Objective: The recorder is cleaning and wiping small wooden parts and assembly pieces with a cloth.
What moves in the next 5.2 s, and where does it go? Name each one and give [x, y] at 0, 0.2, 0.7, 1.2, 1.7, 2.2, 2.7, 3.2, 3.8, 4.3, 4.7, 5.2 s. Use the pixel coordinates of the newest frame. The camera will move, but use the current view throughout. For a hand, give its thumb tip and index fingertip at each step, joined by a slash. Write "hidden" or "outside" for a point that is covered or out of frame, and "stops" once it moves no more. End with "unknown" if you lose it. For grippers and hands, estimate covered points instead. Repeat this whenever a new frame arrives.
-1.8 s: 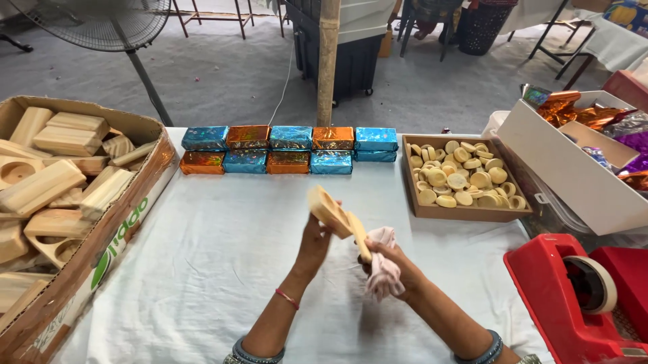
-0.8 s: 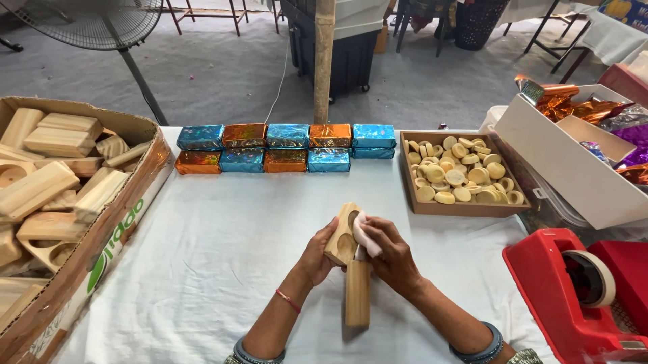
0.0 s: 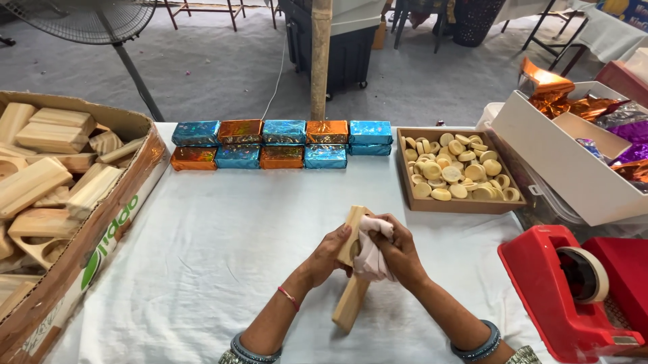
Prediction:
wooden two-well box with swivel lid: [352, 246] [345, 245] [346, 227] [341, 231] [343, 249] [347, 221] [338, 221] [337, 223] [340, 232] [345, 230] [338, 225] [339, 221]
pale pink cloth: [373, 250] [368, 242] [351, 253] [370, 249] [357, 240] [369, 240] [356, 256] [353, 253] [355, 248] [363, 249] [370, 238] [343, 260]
left hand: [347, 225]/[366, 233] [338, 219]/[355, 237] [338, 216]/[346, 203] [327, 211]/[346, 206] [330, 220]/[351, 234] [342, 225]/[331, 199] [328, 215]/[347, 216] [327, 216]/[345, 218] [339, 221]/[358, 228] [343, 224]/[357, 222] [328, 215]/[346, 216] [326, 218]/[342, 216]
right hand: [371, 230]/[367, 226] [371, 236]/[367, 229] [351, 257]/[346, 237] [378, 230]/[373, 221] [356, 253]/[353, 224] [358, 242]/[359, 234] [352, 260]/[350, 243] [346, 260]/[342, 249] [359, 252]/[349, 230] [358, 243]/[354, 237] [369, 236]/[369, 228] [344, 272]/[341, 244]

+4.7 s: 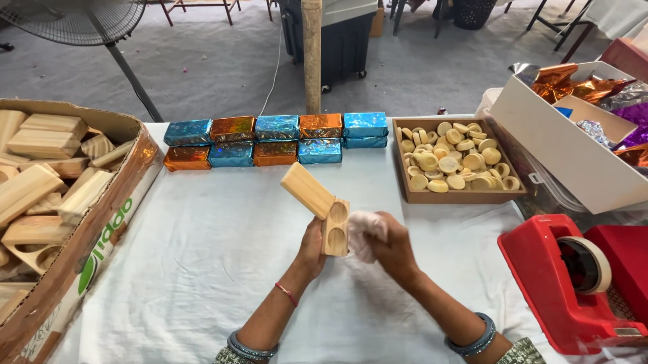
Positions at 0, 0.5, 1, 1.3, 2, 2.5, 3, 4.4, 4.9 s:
wooden two-well box with swivel lid: [333, 219] [334, 215] [335, 223] [338, 225] [355, 255] [360, 250] [353, 247] [347, 229] [347, 226]
pale pink cloth: [366, 232] [338, 255] [379, 223] [351, 239] [378, 225] [365, 219] [363, 221] [359, 250] [380, 230]
left hand: [322, 209]/[341, 210] [320, 212]/[338, 210] [325, 210]/[345, 215] [337, 216]/[356, 216] [345, 236]/[350, 241] [364, 274]/[350, 227] [352, 272]/[350, 212] [357, 253]/[350, 201] [350, 248]/[343, 212]
right hand: [365, 229]/[364, 221] [340, 266]/[336, 239] [383, 225]/[375, 217] [360, 244]/[349, 221] [385, 228]/[381, 211] [378, 232]/[367, 209] [365, 228]/[358, 212] [357, 245]/[355, 235] [379, 225]/[371, 218]

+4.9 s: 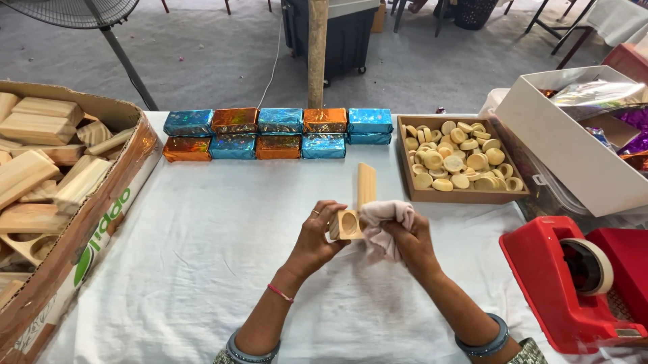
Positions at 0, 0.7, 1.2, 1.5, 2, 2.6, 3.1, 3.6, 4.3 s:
wooden two-well box with swivel lid: [350, 220] [348, 222] [351, 225] [349, 218] [349, 222] [353, 220] [351, 223] [346, 220] [345, 208]
pale pink cloth: [384, 225] [365, 236] [377, 241] [383, 218] [367, 234] [363, 234] [358, 237] [386, 222] [362, 237]
left hand: [353, 243]/[347, 206] [351, 240]/[347, 209] [353, 242]/[352, 212] [352, 239]/[338, 209] [356, 246]/[348, 212] [357, 245]/[356, 212] [351, 241]/[355, 213] [345, 244]/[332, 217] [345, 220]/[349, 199]
right hand: [383, 221]/[375, 214] [369, 235]/[363, 222] [376, 227]/[368, 221] [384, 224]/[382, 209] [371, 238]/[364, 222] [359, 241]/[357, 224] [360, 243]/[352, 232] [390, 222]/[388, 209] [349, 244]/[351, 229]

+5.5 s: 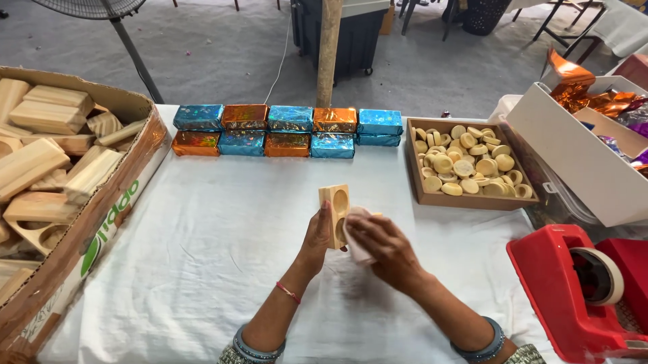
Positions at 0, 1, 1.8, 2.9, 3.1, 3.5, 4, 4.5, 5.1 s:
wooden two-well box with swivel lid: [336, 215] [336, 225] [352, 237] [347, 223] [345, 224] [344, 229] [353, 230] [353, 228] [349, 216]
pale pink cloth: [357, 237] [394, 224] [379, 237] [352, 265] [357, 259] [388, 226] [369, 245] [385, 250] [353, 257]
left hand: [322, 203]/[350, 217] [312, 197]/[337, 207] [324, 204]/[346, 209] [342, 216]/[359, 220] [341, 217]/[351, 222] [336, 214]/[356, 221] [348, 219]/[362, 222] [349, 225]/[361, 232] [338, 213]/[355, 211]
right hand: [363, 244]/[346, 226] [394, 225]/[393, 203] [364, 247]/[372, 232] [362, 258]/[351, 246] [350, 271]/[347, 254] [384, 232]/[385, 213] [366, 250]/[363, 226] [379, 239]/[371, 224] [353, 255]/[351, 237]

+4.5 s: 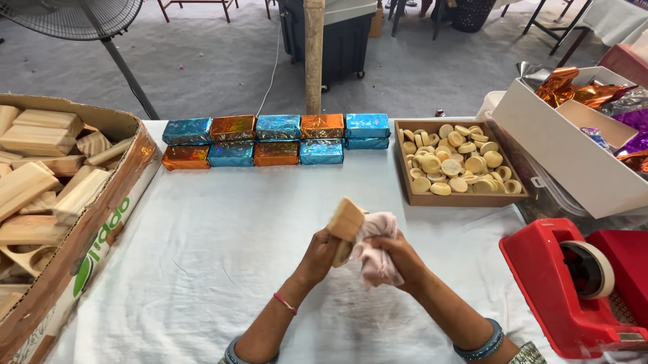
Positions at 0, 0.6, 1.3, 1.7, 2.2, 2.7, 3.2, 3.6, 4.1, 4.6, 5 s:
wooden two-well box with swivel lid: [345, 231] [340, 218] [339, 219] [346, 231] [359, 231] [344, 232] [339, 235] [345, 234] [354, 225] [344, 227] [346, 228]
pale pink cloth: [378, 251] [346, 259] [359, 255] [365, 235] [385, 245] [368, 241] [362, 235] [382, 221] [366, 248] [400, 211] [379, 223]
left hand: [341, 228]/[354, 234] [329, 215]/[347, 213] [326, 214]/[343, 205] [340, 218]/[357, 233] [352, 231]/[358, 206] [336, 218]/[352, 232] [338, 219]/[350, 239] [341, 222]/[354, 233] [354, 239]/[352, 214] [338, 221]/[349, 228] [340, 221]/[349, 235]
right hand: [371, 240]/[363, 226] [346, 257]/[343, 240] [352, 265]/[349, 251] [368, 236]/[361, 220] [381, 222]/[369, 224] [361, 249]/[359, 237] [364, 240]/[348, 221] [385, 226]/[380, 208] [368, 251]/[358, 229] [395, 211]/[397, 204] [367, 223]/[366, 215]

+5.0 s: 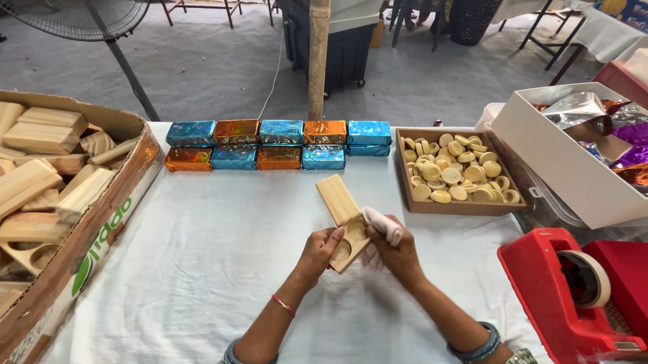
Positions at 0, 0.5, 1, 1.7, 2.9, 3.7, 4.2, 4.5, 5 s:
wooden two-well box with swivel lid: [348, 235] [342, 225] [351, 229] [360, 246] [368, 247] [331, 234] [328, 233] [333, 239] [342, 236]
pale pink cloth: [381, 230] [366, 238] [391, 221] [394, 245] [391, 223] [351, 256] [348, 269] [362, 261] [386, 221]
left hand: [342, 227]/[351, 241] [334, 221]/[347, 233] [340, 224]/[348, 234] [348, 227]/[347, 228] [340, 237]/[348, 221] [302, 216]/[322, 206] [320, 218]/[322, 214] [340, 227]/[330, 216] [335, 218]/[330, 225]
right hand: [369, 229]/[368, 222] [364, 246]/[360, 223] [392, 217]/[376, 212] [378, 237]/[372, 226] [378, 228]/[372, 223] [354, 267]/[342, 245] [346, 279]/[336, 249] [355, 272]/[350, 252] [387, 228]/[387, 209]

